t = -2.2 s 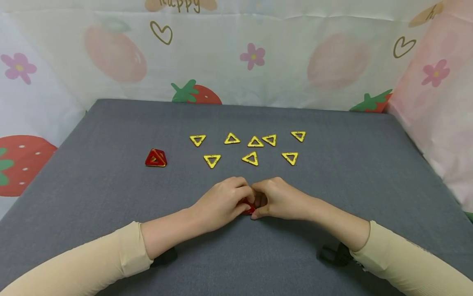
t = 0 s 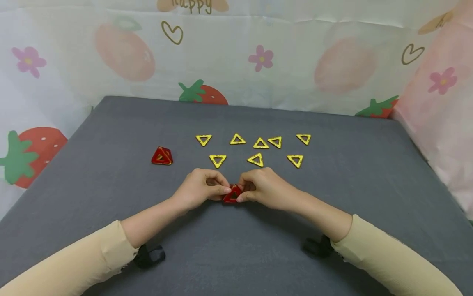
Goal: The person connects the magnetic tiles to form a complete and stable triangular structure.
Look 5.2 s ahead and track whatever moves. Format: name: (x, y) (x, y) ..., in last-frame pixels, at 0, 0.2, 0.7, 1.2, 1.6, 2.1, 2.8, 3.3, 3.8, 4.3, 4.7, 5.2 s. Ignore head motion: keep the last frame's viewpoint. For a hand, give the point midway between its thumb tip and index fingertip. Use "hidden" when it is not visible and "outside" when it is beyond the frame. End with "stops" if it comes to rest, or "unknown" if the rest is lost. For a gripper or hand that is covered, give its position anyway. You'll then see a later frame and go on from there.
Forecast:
red magnetic tile pyramid: (233, 195) (222, 189) (194, 174) (167, 172) (151, 176) (147, 178) (147, 177) (153, 180) stops
left hand: (228, 187) (219, 182) (192, 173) (167, 172) (152, 174) (147, 175) (147, 175) (151, 165) (164, 152) (204, 152) (220, 150) (220, 148)
right hand: (236, 195) (226, 189) (200, 176) (174, 172) (160, 174) (155, 178) (156, 177) (161, 173) (186, 161) (223, 146) (251, 138) (275, 139)

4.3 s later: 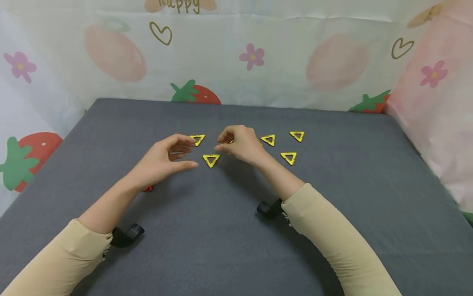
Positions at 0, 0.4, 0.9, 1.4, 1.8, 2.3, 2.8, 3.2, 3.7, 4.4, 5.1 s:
yellow and red triangular magnetic tile: (211, 160) (211, 160) (211, 160) (211, 160) (211, 159) (212, 159) (212, 159) (215, 159) (247, 174) (262, 201) (261, 202)
left hand: (196, 152) (213, 150) (213, 148) (212, 155) (211, 158) (211, 158) (211, 159) (214, 155) (244, 169) (260, 191) (258, 193)
right hand: (215, 146) (243, 137) (268, 138) (282, 148) (283, 155) stops

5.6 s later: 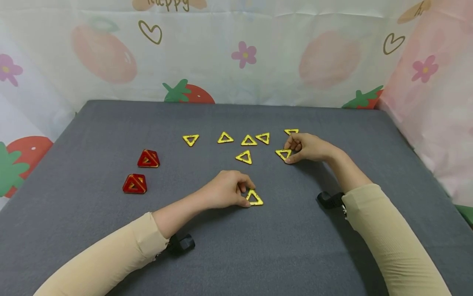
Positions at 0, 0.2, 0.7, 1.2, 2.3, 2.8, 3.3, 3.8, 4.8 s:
yellow and red triangular magnetic tile: (284, 155) (284, 154) (285, 154) (276, 160) (262, 192) (260, 192) (256, 194) stops
left hand: (250, 195) (249, 193) (247, 193) (247, 193) (247, 194) (246, 194) (245, 194) (245, 195) (228, 153)
right hand: (279, 155) (279, 155) (279, 155) (275, 156) (260, 185) (253, 192) (252, 194) stops

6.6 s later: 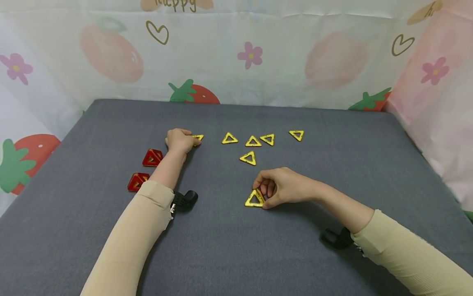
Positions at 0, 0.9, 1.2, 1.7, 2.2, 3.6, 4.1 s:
yellow and red triangular magnetic tile: (197, 138) (204, 139) (216, 144) (231, 158) (242, 180) (247, 192) (250, 195)
left hand: (197, 138) (205, 136) (215, 140) (230, 154) (240, 175) (245, 191) (248, 193)

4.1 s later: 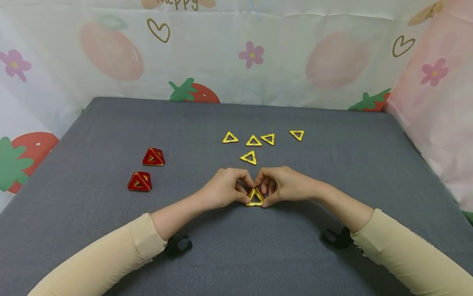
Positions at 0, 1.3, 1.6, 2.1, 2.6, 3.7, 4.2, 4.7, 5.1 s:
yellow and red triangular magnetic tile: (249, 158) (249, 158) (249, 158) (249, 158) (249, 158) (252, 159) (254, 159) (259, 161) (264, 161)
right hand: (254, 194) (254, 194) (257, 187) (255, 162) (248, 156) (250, 160) (252, 157) (256, 157) (261, 162)

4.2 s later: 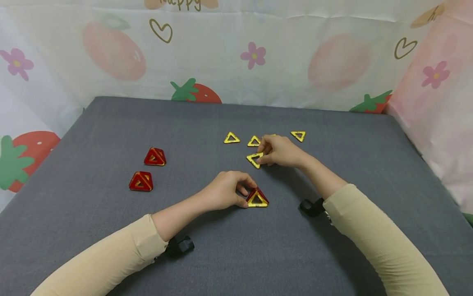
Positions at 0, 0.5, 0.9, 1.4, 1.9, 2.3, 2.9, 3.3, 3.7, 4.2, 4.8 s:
yellow and red triangular magnetic tile: (255, 160) (260, 162) (266, 162) (266, 175) (260, 196) (254, 201) (255, 202) stops
right hand: (254, 157) (258, 158) (262, 162) (263, 172) (260, 191) (254, 201) (254, 195) (258, 197) stops

